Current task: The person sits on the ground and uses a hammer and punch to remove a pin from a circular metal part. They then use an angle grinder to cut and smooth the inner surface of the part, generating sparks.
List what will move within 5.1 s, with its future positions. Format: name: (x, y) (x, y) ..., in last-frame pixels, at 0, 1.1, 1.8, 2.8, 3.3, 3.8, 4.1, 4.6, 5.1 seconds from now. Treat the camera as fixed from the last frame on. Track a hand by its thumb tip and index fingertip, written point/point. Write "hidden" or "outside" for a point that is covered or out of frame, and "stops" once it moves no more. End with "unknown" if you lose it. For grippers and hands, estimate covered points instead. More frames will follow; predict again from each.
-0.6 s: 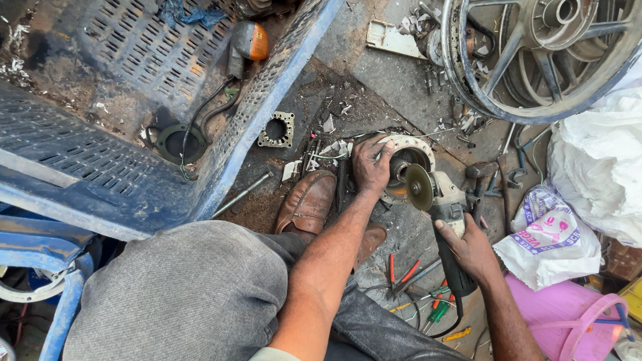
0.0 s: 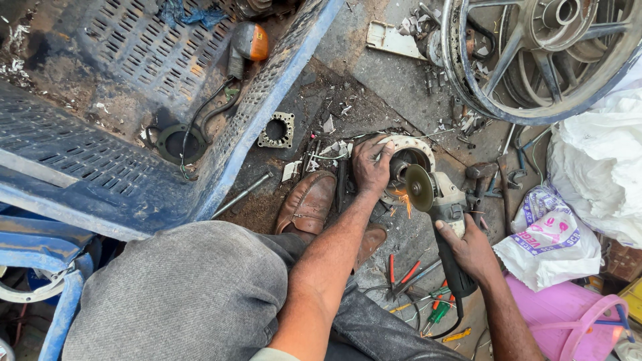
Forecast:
angle grinder: (448, 223) (478, 228) (515, 291) (474, 359) (469, 346) (466, 346) (468, 346) (470, 348) outside
circular metal wheel hub: (404, 165) (408, 170) (424, 186) (427, 199) (432, 200) (426, 196) (424, 195) (428, 200) (416, 207)
left hand: (399, 133)/(395, 128) (399, 137)/(393, 135) (402, 149)/(396, 140) (394, 163)/(403, 148) (404, 157)/(398, 154) (400, 158)/(390, 155) (398, 156)/(386, 151) (402, 158)/(394, 152) (414, 144)/(403, 131)
right hand: (440, 223)/(451, 219) (474, 227)/(472, 227) (517, 292)/(498, 284) (468, 353)/(453, 344) (469, 340)/(455, 330) (468, 339)/(453, 329) (469, 336)/(456, 329) (457, 341)/(448, 337) (484, 356)/outside

